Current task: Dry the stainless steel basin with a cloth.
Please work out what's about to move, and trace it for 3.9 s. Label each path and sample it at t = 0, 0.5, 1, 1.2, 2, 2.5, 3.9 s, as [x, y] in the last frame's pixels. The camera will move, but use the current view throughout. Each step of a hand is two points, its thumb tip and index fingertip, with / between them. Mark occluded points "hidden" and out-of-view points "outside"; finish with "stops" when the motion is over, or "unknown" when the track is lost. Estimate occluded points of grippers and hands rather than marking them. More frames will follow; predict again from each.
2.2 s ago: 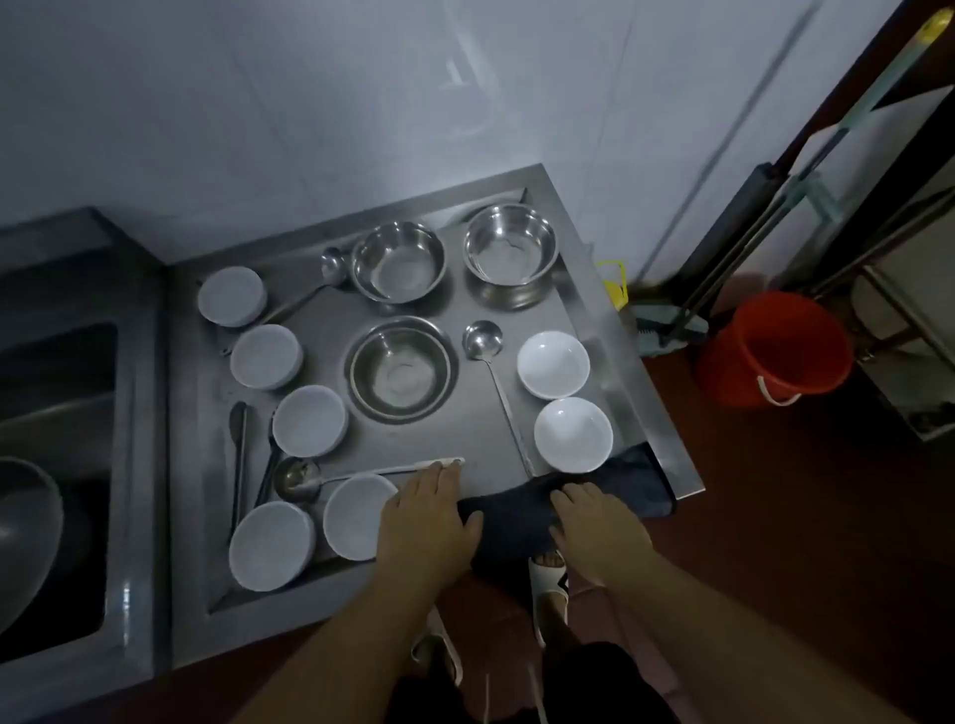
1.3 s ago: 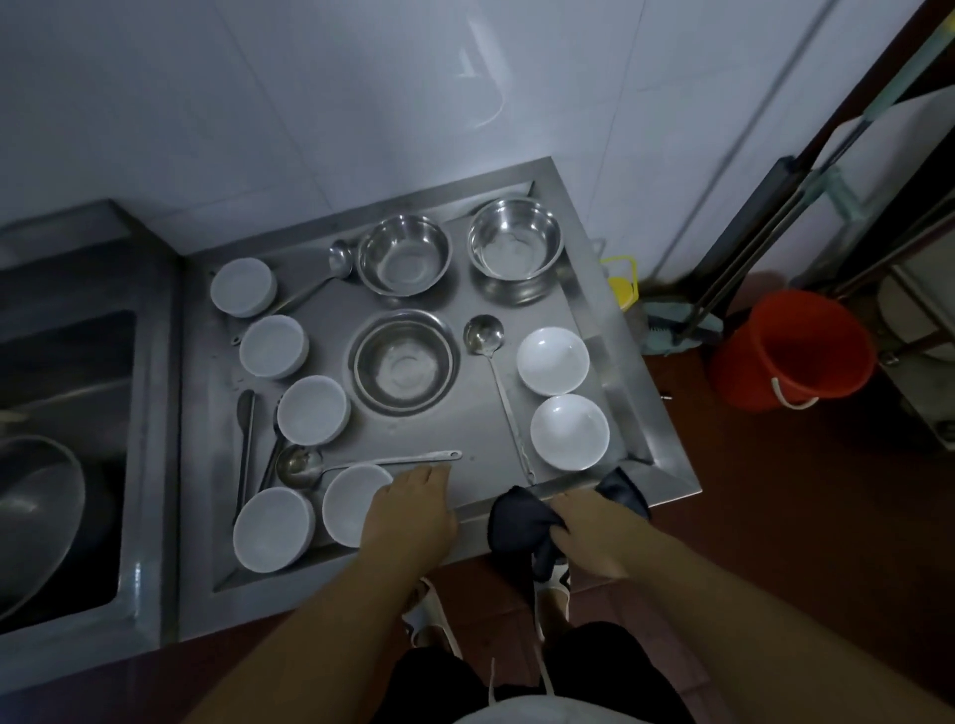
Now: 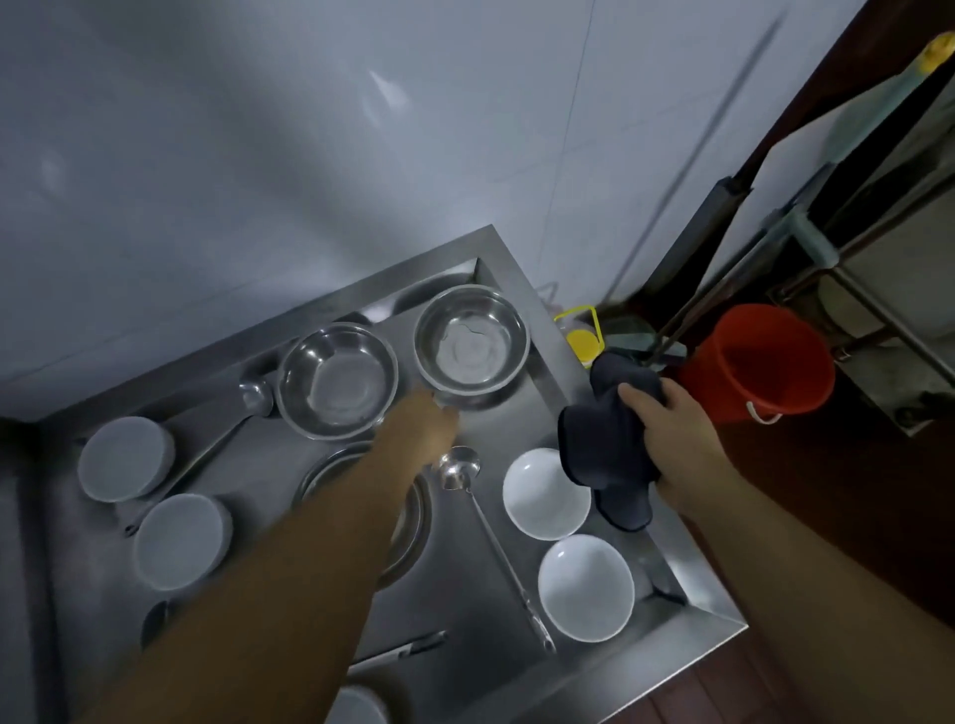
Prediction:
dark cloth: [609, 440] [597, 437] [597, 435] [587, 491] [483, 723] outside outside
stainless steel basin: [470, 342] [466, 338] [459, 393] [464, 456] outside outside outside
left hand: [447, 405]/[432, 401] [446, 364]/[446, 377] [435, 417]/[443, 418] [445, 499]/[462, 502] outside outside outside
right hand: [622, 386]/[624, 393] [614, 384]/[612, 391] [608, 371]/[611, 378] [590, 462]/[592, 430] outside/[340, 600] outside outside

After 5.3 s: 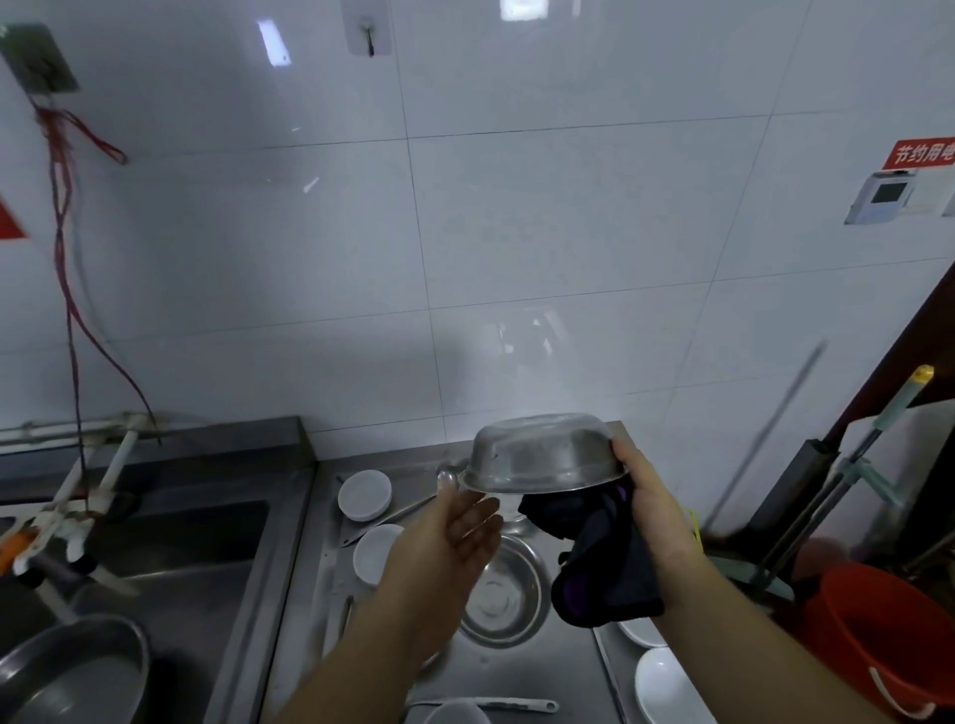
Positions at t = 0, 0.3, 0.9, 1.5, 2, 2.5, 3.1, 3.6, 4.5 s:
dark cloth: [600, 549] [594, 588] [539, 487] [541, 508] [550, 511] [519, 519] [551, 468] [578, 507] [566, 608]
stainless steel basin: [543, 454] [532, 472] [506, 499] [494, 507] [519, 446] [512, 420] [516, 433] [501, 465] [483, 551]
left hand: [456, 484]/[490, 494] [461, 480]/[479, 475] [497, 463]/[525, 460] [479, 463]/[517, 465] [477, 439]/[511, 428] [505, 428]/[529, 420] [507, 455]/[540, 435] [520, 528]/[546, 507] [408, 534]/[428, 528]
right hand: [612, 431]/[556, 459] [613, 482]/[565, 521] [542, 481]/[528, 441] [537, 431]/[521, 407] [559, 429]/[532, 450] [529, 445]/[523, 437] [552, 396]/[513, 421] [577, 414]/[538, 443] [540, 539]/[543, 550]

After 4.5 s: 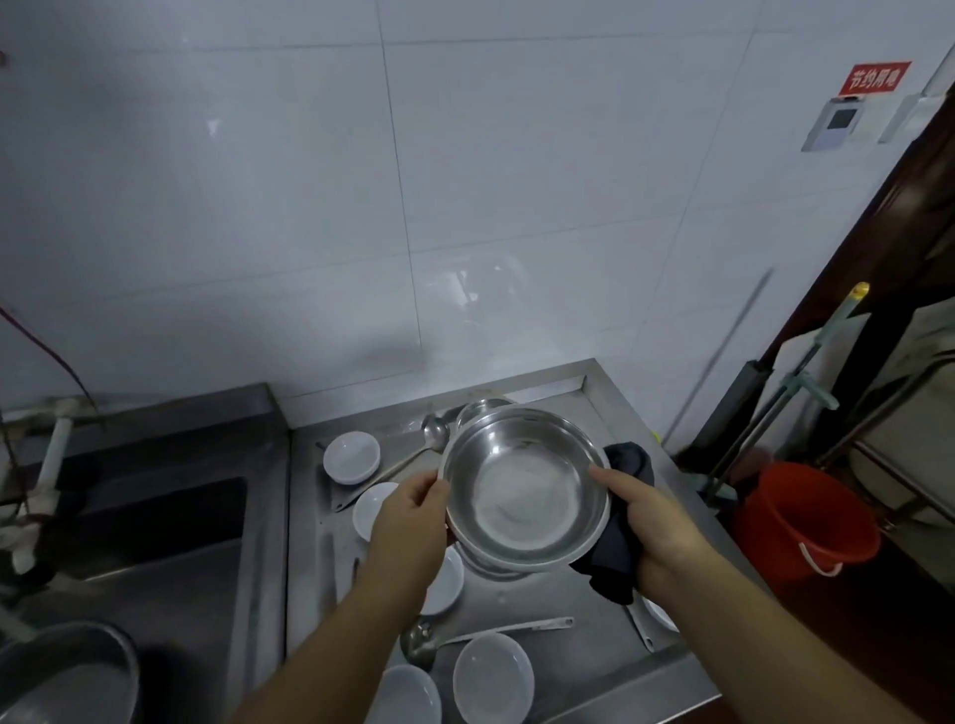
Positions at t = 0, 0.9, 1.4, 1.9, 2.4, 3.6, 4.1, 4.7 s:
dark cloth: [616, 530] [682, 445] [648, 429] [622, 428] [630, 431] [590, 466] [577, 460] [570, 408]
stainless steel basin: [524, 490] [615, 422] [598, 404] [580, 402] stops
stainless steel basin: [480, 412] [480, 412] [480, 412] [480, 412] [480, 412] [498, 428] [484, 444] [565, 417]
left hand: [447, 484]/[466, 476] [556, 437]/[558, 435] [551, 407]/[549, 407] [533, 404]/[534, 406] [526, 400]/[526, 397] [494, 451]/[494, 456] [470, 455]/[472, 460] [545, 419]/[554, 420]
right hand: [585, 470]/[582, 481] [667, 432]/[672, 425] [635, 415]/[643, 415] [616, 418]/[621, 418] [620, 423]/[626, 425] [583, 468]/[589, 459] [561, 456]/[572, 440] [561, 390]/[550, 349]

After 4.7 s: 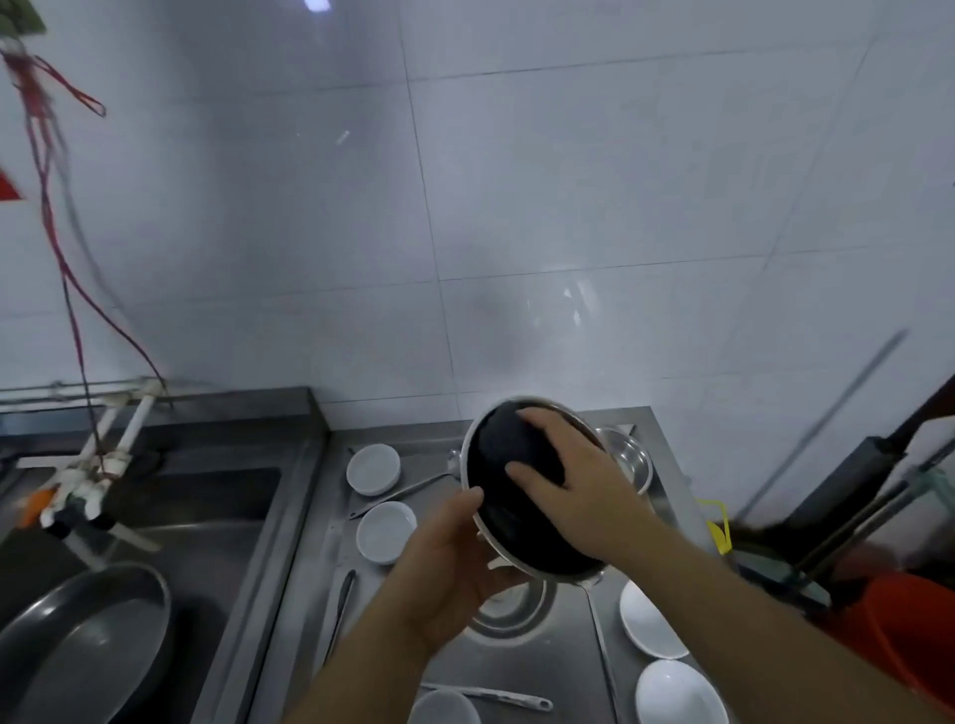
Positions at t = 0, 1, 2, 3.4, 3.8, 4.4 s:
dark cloth: [522, 485] [456, 484] [449, 437] [506, 512] [538, 517] [510, 546]
stainless steel basin: [530, 490] [477, 483] [447, 452] [483, 462] [489, 464] [471, 441]
left hand: [489, 493]/[515, 491] [438, 506]/[467, 497] [416, 500]/[453, 479] [466, 547]/[455, 440] [438, 540]/[441, 429] [401, 456]/[428, 449]
right hand: [514, 463]/[515, 414] [460, 457]/[441, 419] [457, 449]/[446, 386] [496, 427]/[461, 468] [521, 405]/[493, 429] [531, 443]/[485, 453]

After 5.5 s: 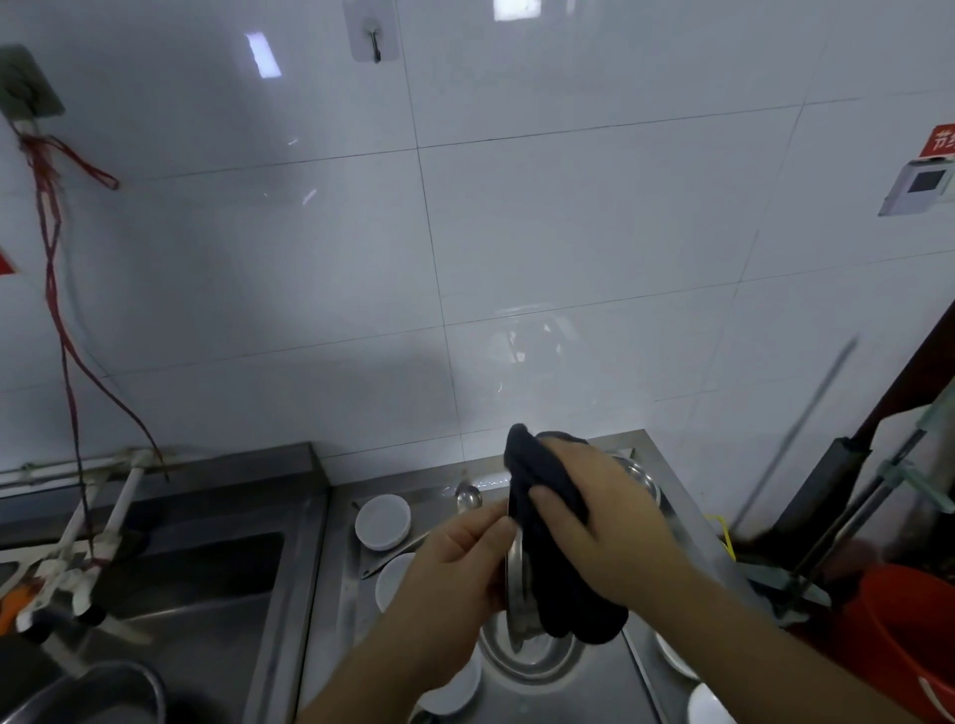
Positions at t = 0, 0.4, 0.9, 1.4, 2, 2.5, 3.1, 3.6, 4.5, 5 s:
dark cloth: [555, 537] [579, 489] [536, 546] [568, 510] [597, 562] [605, 617] [593, 656] [665, 625] [697, 493] [669, 490]
stainless steel basin: [522, 575] [538, 533] [517, 440] [526, 463] [525, 515] [516, 544] [510, 561] [570, 572] [634, 484] [618, 484]
left hand: [509, 512]/[541, 499] [511, 515]/[550, 492] [500, 479]/[534, 452] [530, 519]/[570, 490] [556, 585]/[577, 580] [532, 637]/[566, 599] [422, 538]/[436, 526] [500, 565]/[503, 558] [587, 487]/[587, 483] [576, 484]/[581, 481]
right hand: [535, 487]/[524, 448] [569, 423]/[556, 435] [545, 476]/[498, 499] [564, 449]/[563, 438] [590, 470]/[554, 492] [583, 524]/[566, 527] [579, 568]/[565, 572] [635, 580]/[645, 589] [680, 479]/[689, 483] [668, 480]/[672, 491]

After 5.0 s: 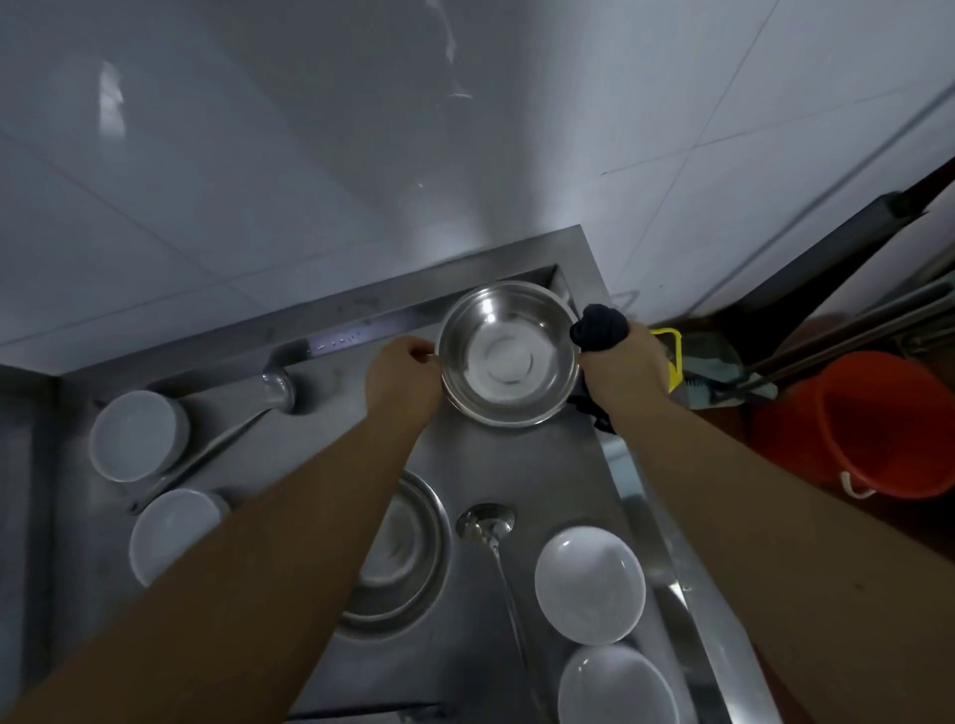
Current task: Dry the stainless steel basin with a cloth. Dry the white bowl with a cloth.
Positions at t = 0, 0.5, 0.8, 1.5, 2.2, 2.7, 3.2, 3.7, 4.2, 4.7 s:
dark cloth: [595, 355] [631, 388] [636, 463] [676, 582] outside hidden hidden hidden hidden hidden
white bowl: [589, 584] [589, 584] [589, 584] [570, 536] [423, 497] [267, 627] outside [122, 706] outside outside
left hand: [435, 362]/[444, 355] [450, 408]/[448, 388] [480, 511]/[485, 495] [548, 598]/[543, 573] outside/[388, 696] unknown
right hand: [596, 340]/[600, 356] [628, 386]/[643, 393] [625, 462]/[650, 464] [665, 595]/[688, 593] outside unknown

